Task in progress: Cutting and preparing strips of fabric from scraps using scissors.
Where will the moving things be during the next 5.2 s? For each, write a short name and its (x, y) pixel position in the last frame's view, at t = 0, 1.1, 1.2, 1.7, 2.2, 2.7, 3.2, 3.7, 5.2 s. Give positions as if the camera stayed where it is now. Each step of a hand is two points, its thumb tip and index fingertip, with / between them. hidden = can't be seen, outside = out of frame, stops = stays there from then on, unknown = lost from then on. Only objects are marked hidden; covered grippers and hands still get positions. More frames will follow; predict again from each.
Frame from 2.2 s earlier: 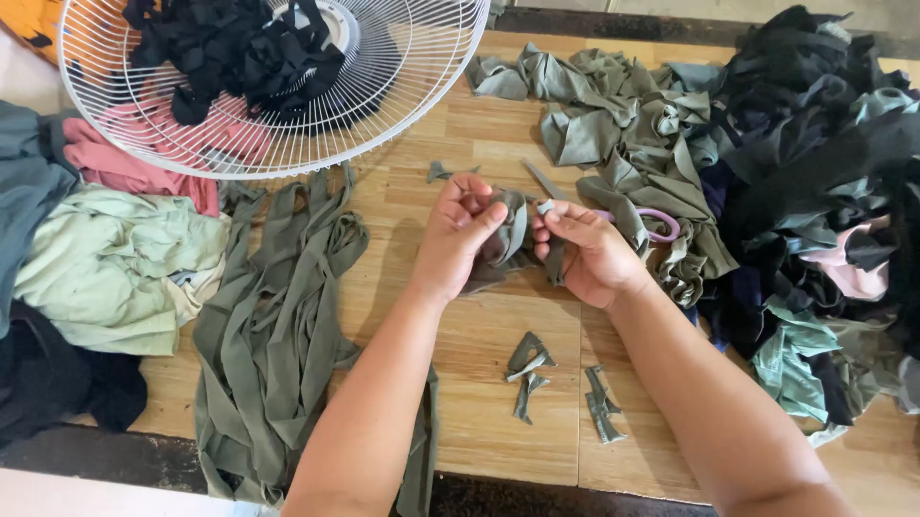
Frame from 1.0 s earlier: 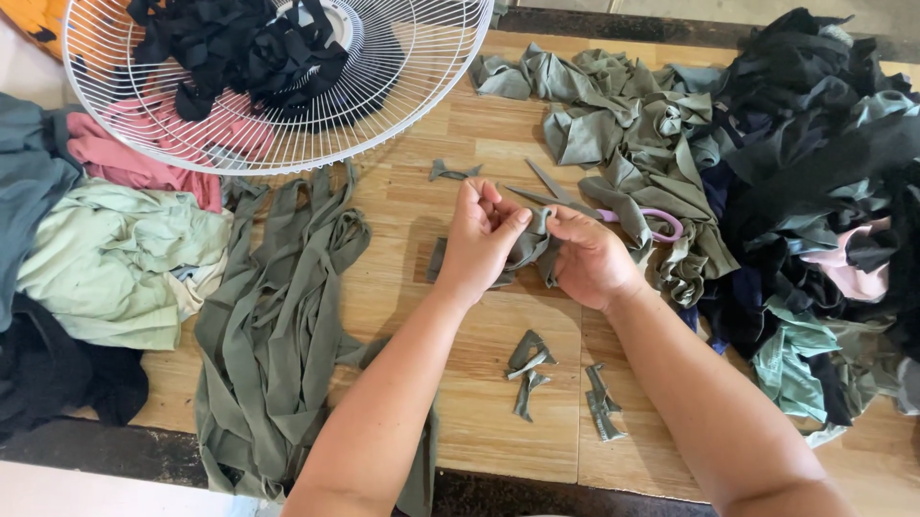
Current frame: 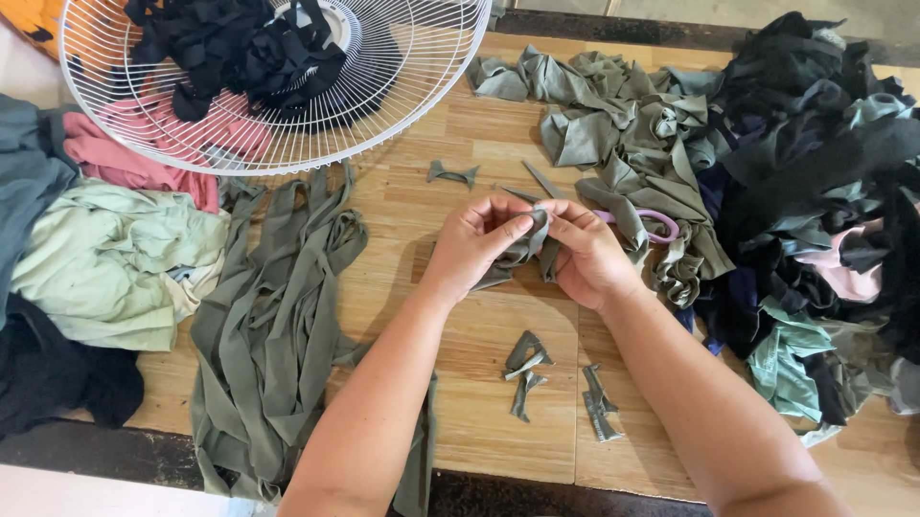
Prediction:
left hand: (528, 221)/(529, 214) (531, 223)/(531, 218) (528, 221)/(529, 216) (527, 213)/(522, 209) (526, 208)/(523, 210) (531, 211)/(526, 204) (531, 216)/(523, 209) (527, 207)/(520, 203) (496, 201)/(512, 211)
right hand: (549, 217)/(542, 209) (543, 218)/(537, 210) (543, 218)/(540, 208) (548, 213)/(538, 212) (547, 217)/(525, 209) (555, 209)/(527, 207) (555, 209)/(542, 216) (552, 210)/(543, 216) (620, 178)/(671, 133)

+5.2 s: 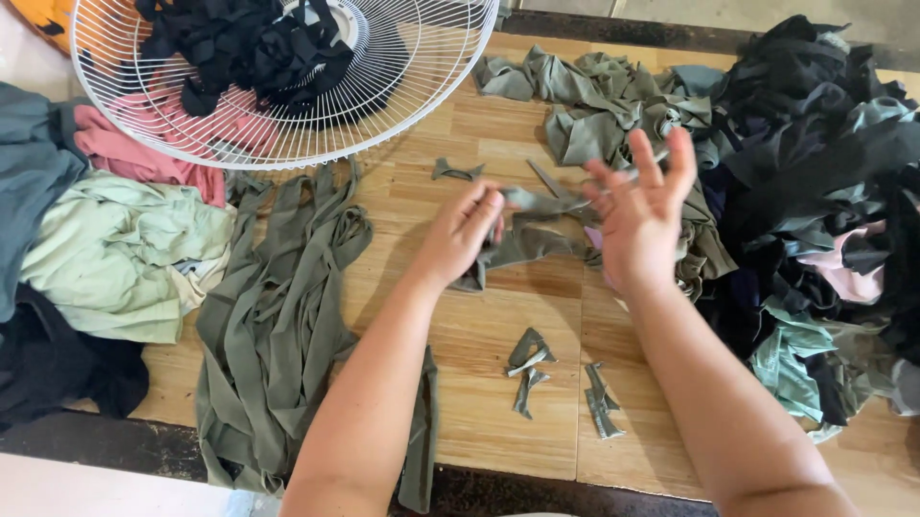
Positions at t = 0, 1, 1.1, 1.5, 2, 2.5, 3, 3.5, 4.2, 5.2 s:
olive green knotted fabric strip: (532, 227) (522, 225) (524, 230) (524, 220) (515, 236) (514, 228) (527, 226) (538, 225) (529, 223) (541, 226)
left hand: (499, 198)/(514, 208) (506, 209)/(523, 221) (503, 207)/(514, 223) (494, 201)/(494, 208) (516, 218)/(507, 226) (464, 181)/(461, 175) (499, 217)/(497, 196) (526, 231)/(529, 251) (515, 204)/(510, 160) (522, 224)/(523, 216)
right hand: (622, 175)/(673, 131) (534, 225)/(526, 195) (561, 201)/(553, 216) (681, 153)/(663, 165) (526, 237)/(524, 229) (630, 160)/(626, 171) (577, 191)/(579, 173) (567, 192)/(565, 199) (555, 201)/(559, 205) (561, 201)/(567, 198)

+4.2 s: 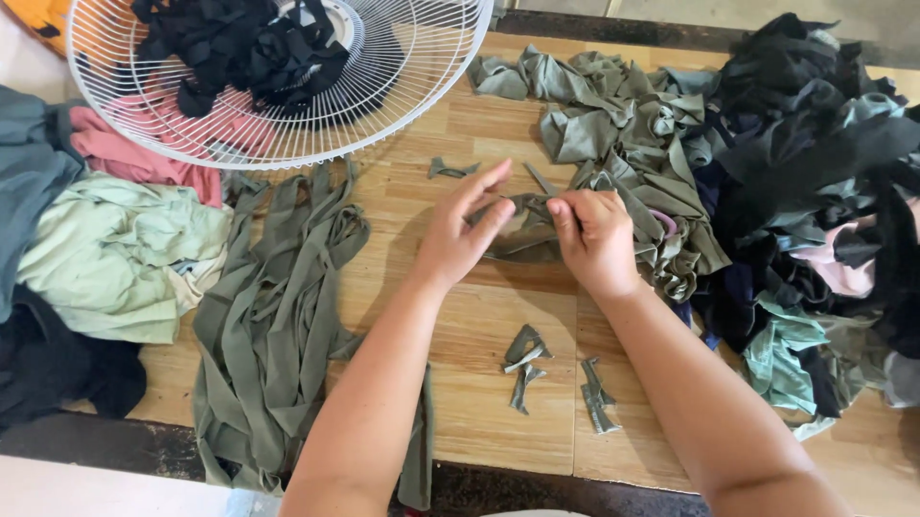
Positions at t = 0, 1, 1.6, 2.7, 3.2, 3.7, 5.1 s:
olive green knotted fabric strip: (526, 224) (537, 228) (478, 249) (513, 169) (472, 194) (477, 184) (391, 226)
left hand: (512, 206)/(507, 162) (520, 226)/(520, 217) (426, 164)/(438, 180) (390, 174)/(381, 144) (371, 169)/(328, 140) (360, 159)/(339, 120) (414, 278)/(384, 277)
right hand: (552, 202)/(556, 206) (558, 202)/(564, 200) (474, 311)/(507, 318) (592, 194)/(595, 156) (607, 237)/(605, 214) (657, 202)/(615, 184) (633, 256)/(650, 255)

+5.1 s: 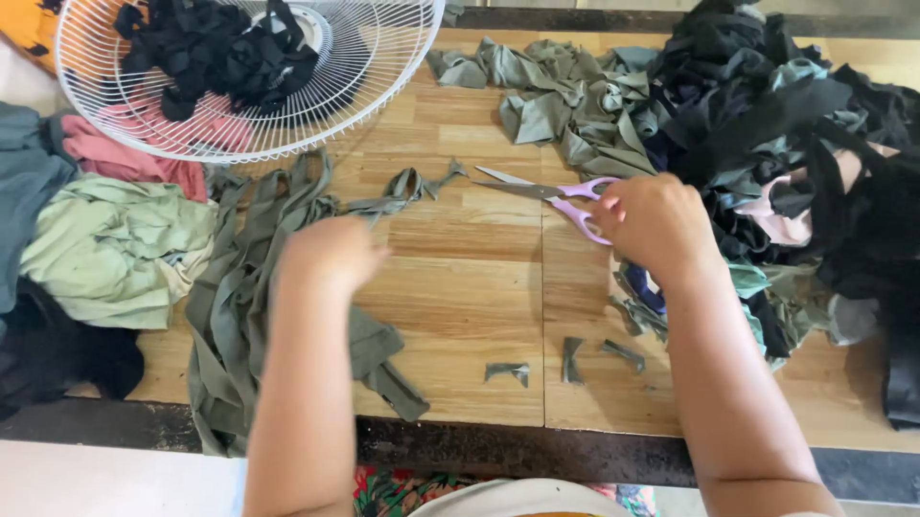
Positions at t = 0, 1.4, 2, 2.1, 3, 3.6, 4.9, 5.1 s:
wide olive green fabric strip: hidden (393, 190) (470, 203) (480, 217) (455, 199) (456, 185) (476, 214) (477, 205)
left hand: (391, 256)/(364, 259) (325, 152)/(380, 124) (442, 218)/(488, 212) (442, 215)/(514, 231) (423, 173)/(453, 143) (423, 186)/(465, 137) (456, 179)/(472, 161) (416, 149)/(472, 154)
right hand: (590, 221)/(606, 220) (503, 237)/(509, 209) (530, 205)/(525, 161) (505, 229)/(499, 161) (501, 243)/(488, 229) (472, 234)/(483, 186) (500, 210)/(489, 211) (508, 205)/(492, 184)

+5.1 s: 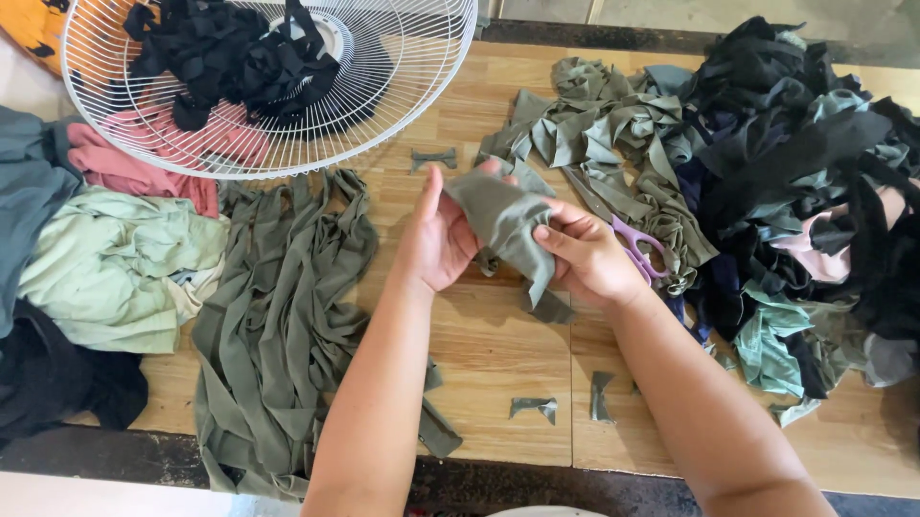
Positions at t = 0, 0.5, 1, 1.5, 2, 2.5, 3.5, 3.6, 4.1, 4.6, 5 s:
wide olive green fabric strip: (506, 227) (483, 228) (488, 236) (485, 221) (472, 224) (470, 218) (473, 222) (473, 225) (482, 225) (484, 207) (484, 209)
purple-handled scissors: (618, 227) (618, 227) (615, 225) (651, 175) (534, 252) (519, 265) (521, 266) (523, 264) (528, 261) (533, 256) (561, 237)
left hand: (445, 167)/(501, 172) (445, 176)/(461, 158) (494, 208)/(485, 181) (485, 194)/(478, 154) (447, 167)/(458, 152) (466, 181)/(451, 154) (475, 186)/(461, 162) (483, 188)/(467, 163) (499, 200)/(480, 170) (511, 214)/(494, 171) (476, 178)/(494, 155)
right hand: (539, 229)/(522, 205) (563, 334)/(544, 322) (628, 265)/(649, 243) (659, 246)/(648, 227) (562, 288)/(542, 301) (532, 329)/(526, 309) (525, 316)/(526, 314) (522, 308)/(525, 311) (522, 306)/(527, 310) (530, 294)/(529, 307) (560, 271)/(537, 280)

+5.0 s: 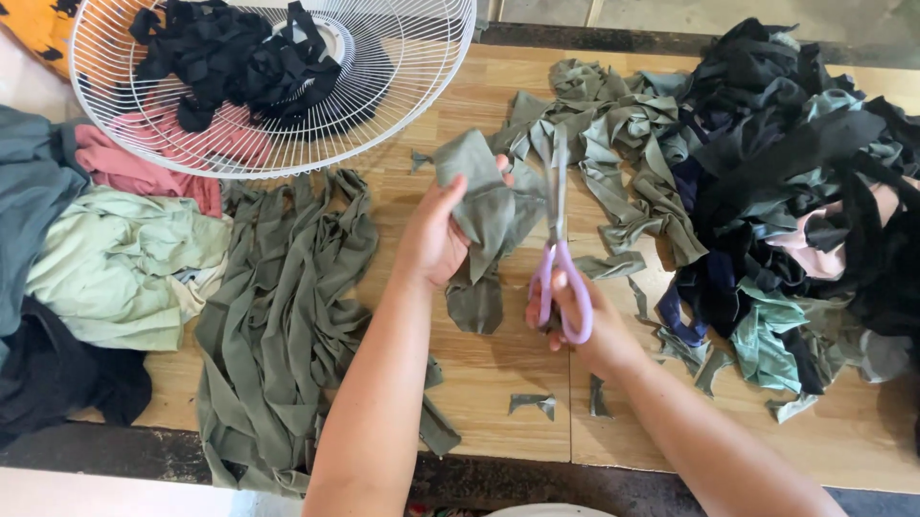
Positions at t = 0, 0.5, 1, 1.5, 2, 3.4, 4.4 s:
wide olive green fabric strip: (482, 213) (470, 219) (445, 240) (441, 257) (463, 188) (483, 218) (521, 221)
purple-handled scissors: (556, 238) (624, 203) (619, 199) (607, 223) stops
left hand: (473, 182)/(490, 160) (392, 167)/(463, 149) (410, 174)/(420, 193) (391, 262)/(452, 241) (303, 192)/(341, 167) (455, 185)/(467, 169) (497, 200)/(466, 195)
right hand: (556, 273)/(534, 282) (642, 245)/(671, 220) (641, 236)/(661, 214) (516, 270)/(506, 232) (691, 220)/(672, 222) (532, 235)/(509, 206) (590, 203)/(560, 178)

